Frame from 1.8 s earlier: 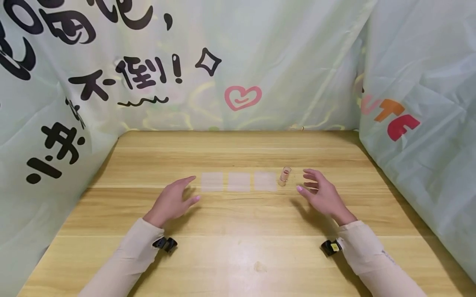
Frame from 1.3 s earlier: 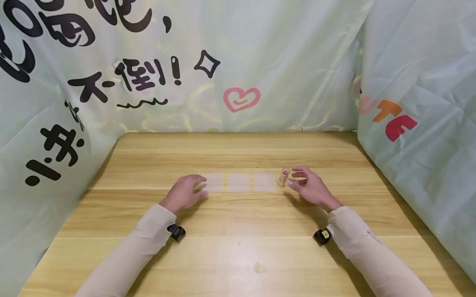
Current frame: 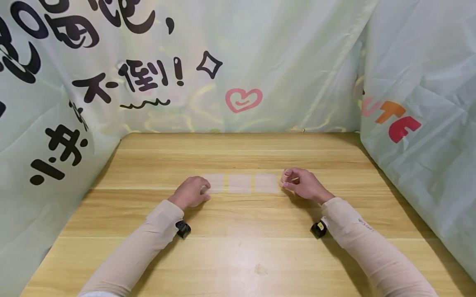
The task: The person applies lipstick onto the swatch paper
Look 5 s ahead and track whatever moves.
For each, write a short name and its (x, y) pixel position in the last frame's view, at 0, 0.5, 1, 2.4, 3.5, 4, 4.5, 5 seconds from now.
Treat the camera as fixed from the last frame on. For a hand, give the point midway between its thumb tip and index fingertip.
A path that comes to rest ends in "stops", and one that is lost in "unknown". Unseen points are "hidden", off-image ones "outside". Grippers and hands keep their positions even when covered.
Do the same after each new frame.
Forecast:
red lipstick in metallic tube: (284, 181) (284, 181) (285, 179) (279, 179) (266, 188) stops
clear pink lipstick cap: (286, 174) (286, 174) (288, 172) (266, 175) (250, 188) (248, 189) stops
left hand: (213, 194) (214, 194) (215, 194) (250, 181) (259, 190) (258, 192) stops
right hand: (289, 183) (289, 183) (290, 181) (274, 182) (263, 191) stops

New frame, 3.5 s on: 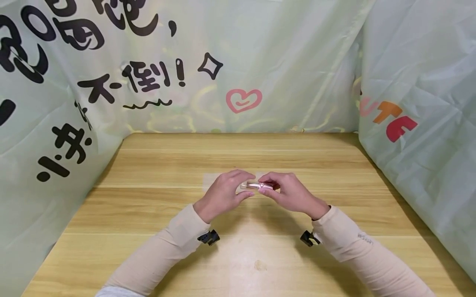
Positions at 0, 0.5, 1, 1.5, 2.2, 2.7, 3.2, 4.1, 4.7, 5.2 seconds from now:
clear pink lipstick cap: (249, 186) (248, 187) (246, 187) (245, 187) (239, 182) (238, 184) (238, 188) (239, 202) (238, 203) (237, 208)
left hand: (259, 187) (257, 189) (254, 189) (254, 189) (247, 184) (245, 186) (246, 189) (244, 205) (243, 205) (247, 205)
right hand: (262, 189) (262, 190) (261, 189) (262, 190) (270, 183) (274, 183) stops

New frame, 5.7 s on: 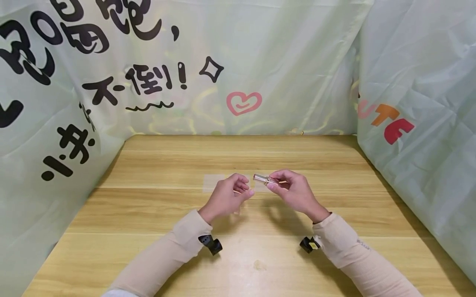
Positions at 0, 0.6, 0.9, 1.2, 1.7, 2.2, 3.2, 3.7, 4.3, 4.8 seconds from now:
red lipstick in metallic tube: (266, 180) (263, 180) (261, 179) (260, 181) (258, 183) (258, 181) (253, 177) stops
left hand: (255, 189) (257, 177) (257, 176) (256, 176) (255, 175) (255, 175) (254, 174) stops
right hand: (273, 183) (268, 182) (265, 182) (264, 184) (261, 186) (261, 185) (261, 181) stops

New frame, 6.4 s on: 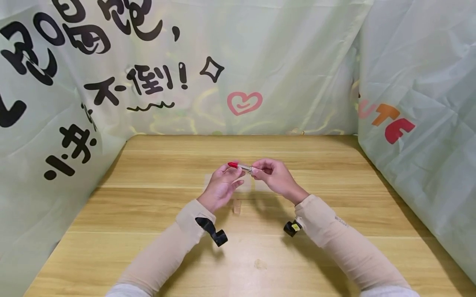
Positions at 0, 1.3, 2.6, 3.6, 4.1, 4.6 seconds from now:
red lipstick in metallic tube: (247, 168) (237, 171) (229, 172) stops
left hand: (244, 167) (220, 181) (216, 184) stops
right hand: (256, 170) (243, 172) (234, 172) stops

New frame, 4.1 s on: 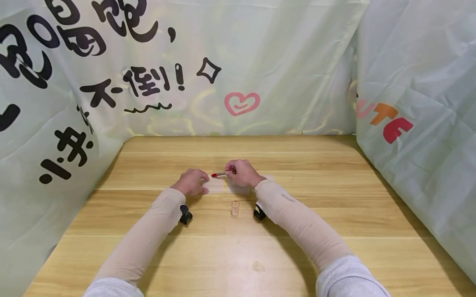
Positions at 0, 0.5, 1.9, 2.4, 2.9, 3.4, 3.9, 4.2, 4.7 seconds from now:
red lipstick in metallic tube: (225, 173) (224, 174) (225, 177) (225, 179) (226, 182) stops
right hand: (228, 173) (229, 174) (229, 178) (230, 181) (231, 184) (231, 186) (231, 187) (231, 187) (234, 184)

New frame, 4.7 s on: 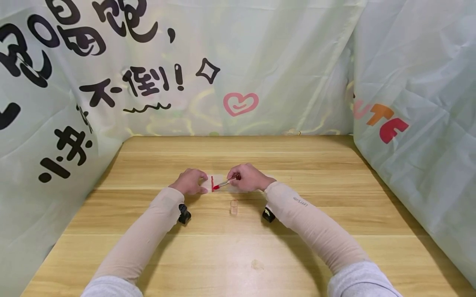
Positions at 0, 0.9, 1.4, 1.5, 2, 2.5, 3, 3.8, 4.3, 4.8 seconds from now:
red lipstick in metallic tube: (226, 182) (238, 177) (248, 175) (249, 175) (251, 173) (251, 172) (250, 173) (250, 175) stops
left hand: (211, 186) (222, 183) (233, 184) (234, 183) stops
right hand: (233, 183) (245, 178) (253, 176) (254, 175) (257, 173) (256, 172) (255, 173) (255, 175) (256, 177) (257, 179)

